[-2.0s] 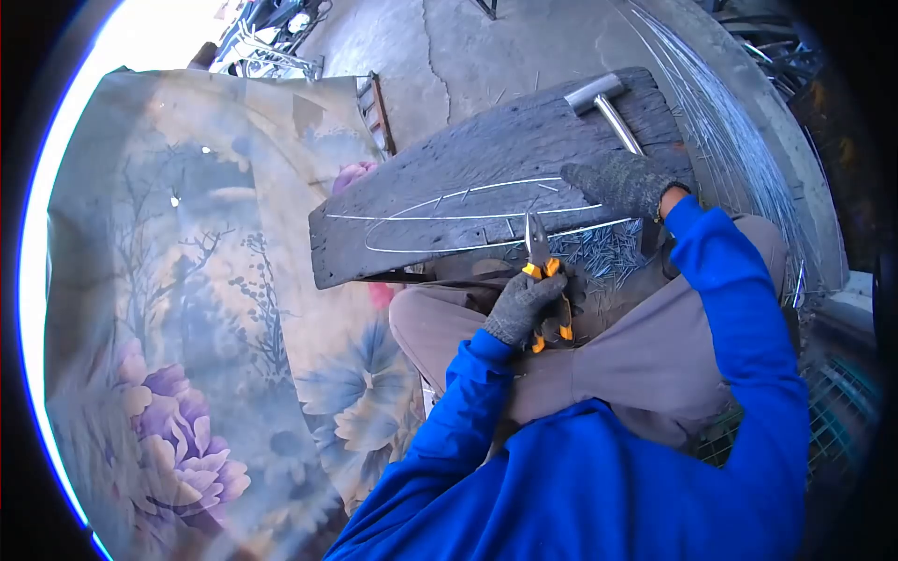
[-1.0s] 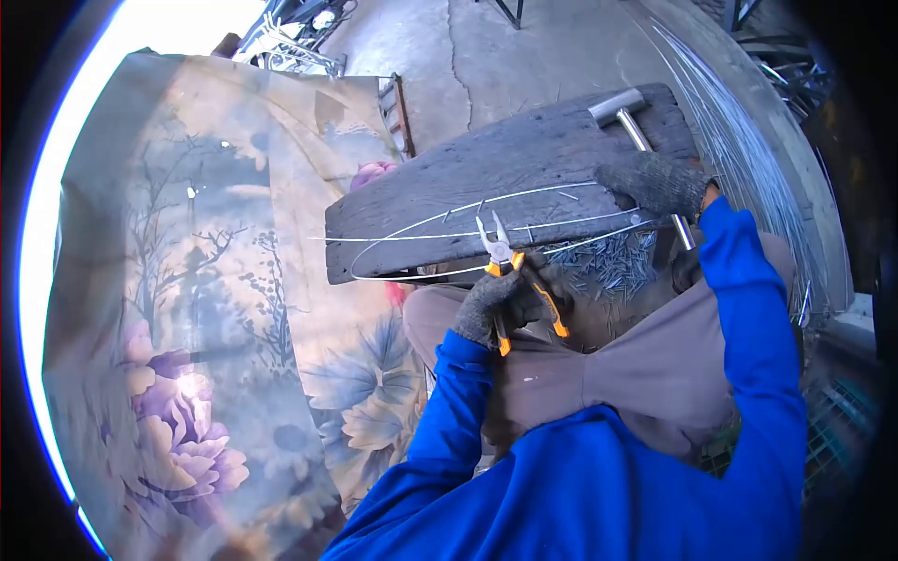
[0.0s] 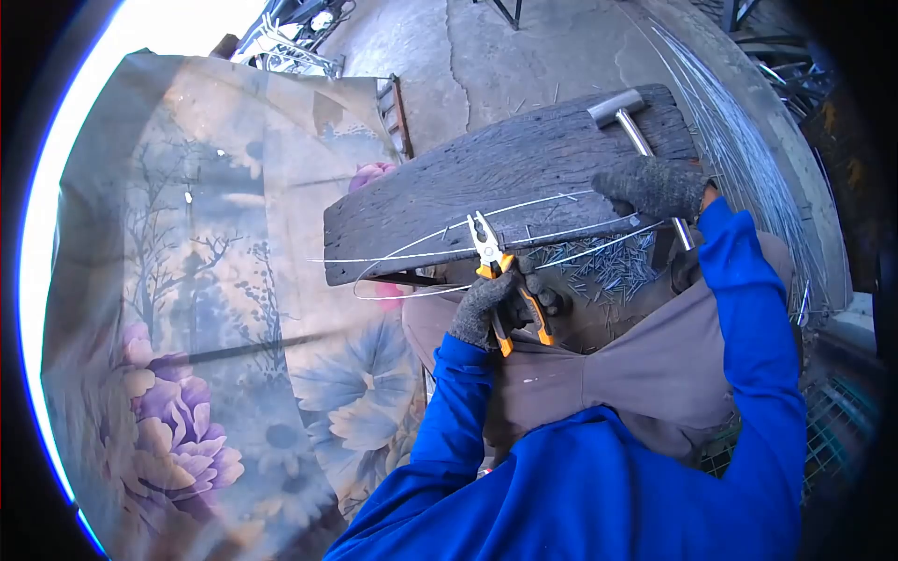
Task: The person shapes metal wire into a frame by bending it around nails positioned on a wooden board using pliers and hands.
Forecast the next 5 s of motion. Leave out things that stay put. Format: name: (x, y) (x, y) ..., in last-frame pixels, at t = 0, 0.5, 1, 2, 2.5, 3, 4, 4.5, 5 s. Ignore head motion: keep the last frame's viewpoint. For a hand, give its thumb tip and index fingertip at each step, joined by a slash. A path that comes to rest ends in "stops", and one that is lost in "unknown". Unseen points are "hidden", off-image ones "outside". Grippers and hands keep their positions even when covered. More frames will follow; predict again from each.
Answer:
orange and black pliers: (497, 266) (500, 265) (498, 269) (499, 265) (506, 268) (519, 257) (488, 273) (462, 266) (466, 266)
looped metal wire: (488, 247) (491, 241) (489, 242) (490, 240) (488, 245) (500, 234) (488, 219) (486, 228) (485, 229)
left hand: (506, 283)/(527, 262) (509, 281)/(528, 262) (508, 287)/(527, 267) (511, 277)/(524, 270) (524, 277)/(529, 271) (538, 266)/(537, 266) (493, 289)/(522, 258) (459, 278)/(485, 259) (467, 282)/(490, 260)
right hand: (613, 200)/(611, 194) (611, 191)/(596, 182) (617, 194)/(590, 178) (628, 202)/(601, 182) (625, 203)/(601, 188) (616, 202)/(586, 188) (607, 163)/(626, 182) (613, 162)/(638, 191) (613, 163)/(639, 191)

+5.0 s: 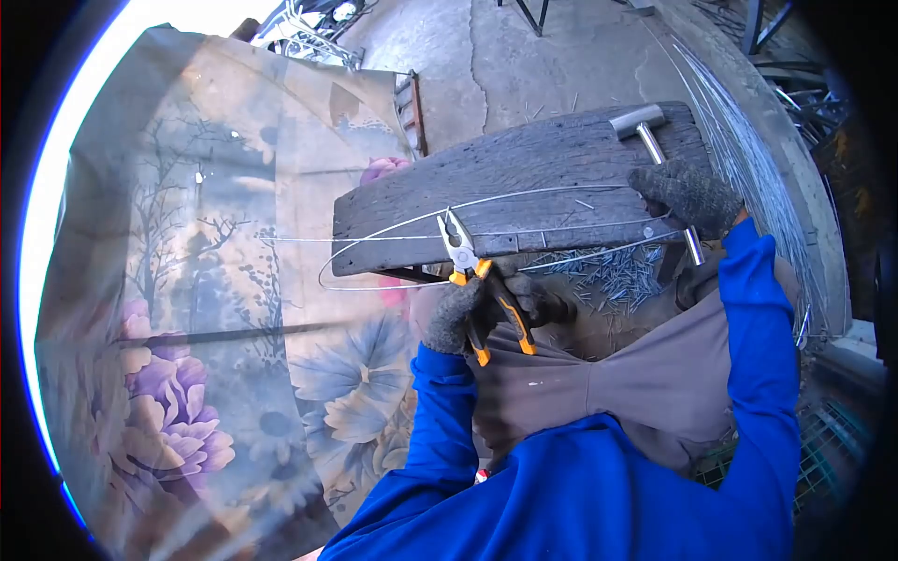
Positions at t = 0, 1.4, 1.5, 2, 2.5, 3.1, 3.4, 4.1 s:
orange and black pliers: (471, 271) (490, 267) (493, 263) (531, 261) (568, 282) (586, 279) (597, 287) (604, 287)
looped metal wire: (494, 234) (500, 231) (502, 227) (531, 216) (527, 214) (520, 226) stops
left hand: (472, 288)/(496, 266) (509, 269)/(518, 269) (515, 263)/(520, 267) (552, 269)/(556, 273) (577, 295)/(591, 283) (585, 287)/(608, 280) (595, 294)/(626, 295) (601, 295)/(631, 299)
right hand: (629, 178)/(653, 208) (627, 189)/(645, 209) (629, 196)/(642, 206) (633, 201)/(625, 191) (619, 166)/(603, 190) (622, 220)/(597, 201) (618, 220)/(598, 206) (614, 227)/(595, 211)

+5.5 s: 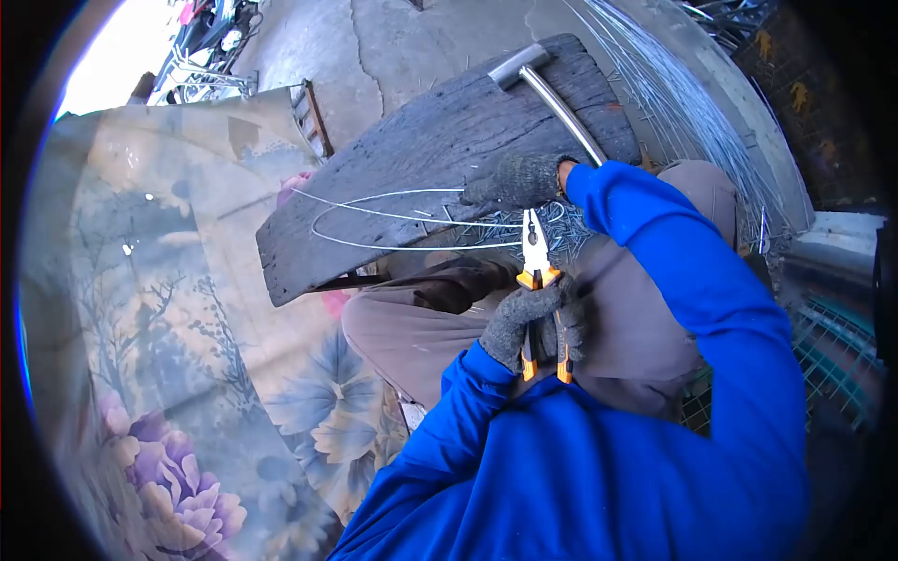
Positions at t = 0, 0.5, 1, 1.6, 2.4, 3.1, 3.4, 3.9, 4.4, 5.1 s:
orange and black pliers: (539, 279) (538, 290) (541, 284) (550, 292) (550, 290) (534, 289) (520, 279) (398, 279) (418, 251) (447, 229)
looped metal wire: (435, 220) (430, 218) (430, 218) (434, 237) (434, 225) (447, 222) (441, 238) (435, 216) (425, 149) (416, 144)
left hand: (549, 292)/(564, 291) (564, 301)/(572, 308) (569, 295)/(569, 298) (567, 305)/(581, 302) (577, 304)/(574, 311) (532, 298)/(564, 295) (528, 290)/(564, 269) (413, 286)/(426, 244) (438, 250)/(447, 235) (471, 243)/(465, 225)
right hand: (486, 206)/(465, 200) (480, 209)/(460, 202) (477, 216)/(457, 209) (478, 211)/(466, 206) (477, 199)/(465, 198) (492, 200)/(475, 196) (492, 197)/(484, 192) (474, 179)/(475, 174) (495, 128)/(488, 112) (486, 103)/(484, 87)

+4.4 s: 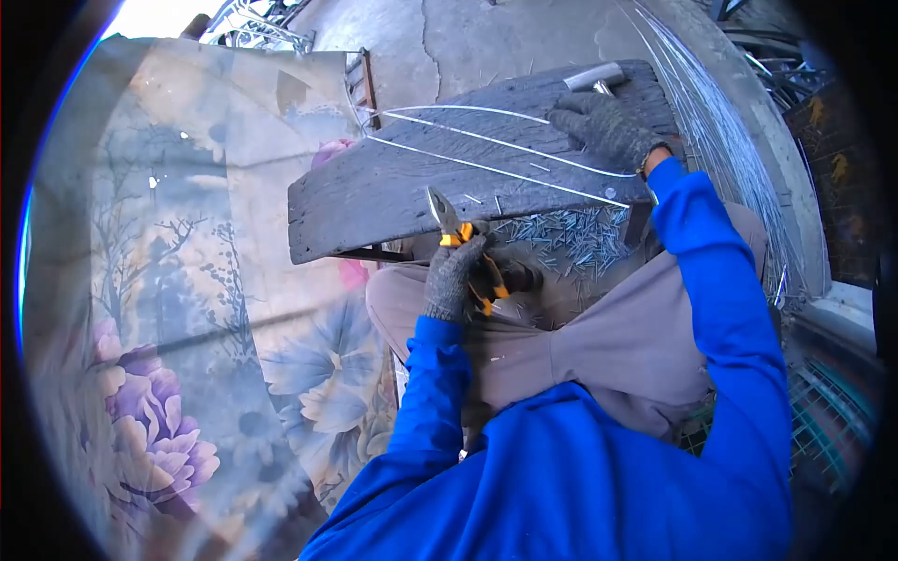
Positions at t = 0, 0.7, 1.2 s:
orange and black pliers: (457, 237) (491, 222) (471, 225)
looped metal wire: (484, 139) (475, 132) (460, 147)
left hand: (479, 241)/(488, 228) (513, 241)/(509, 222) (490, 244)/(491, 228)
right hand: (557, 134)/(553, 117) (553, 107)/(553, 92) (528, 120)/(527, 106)

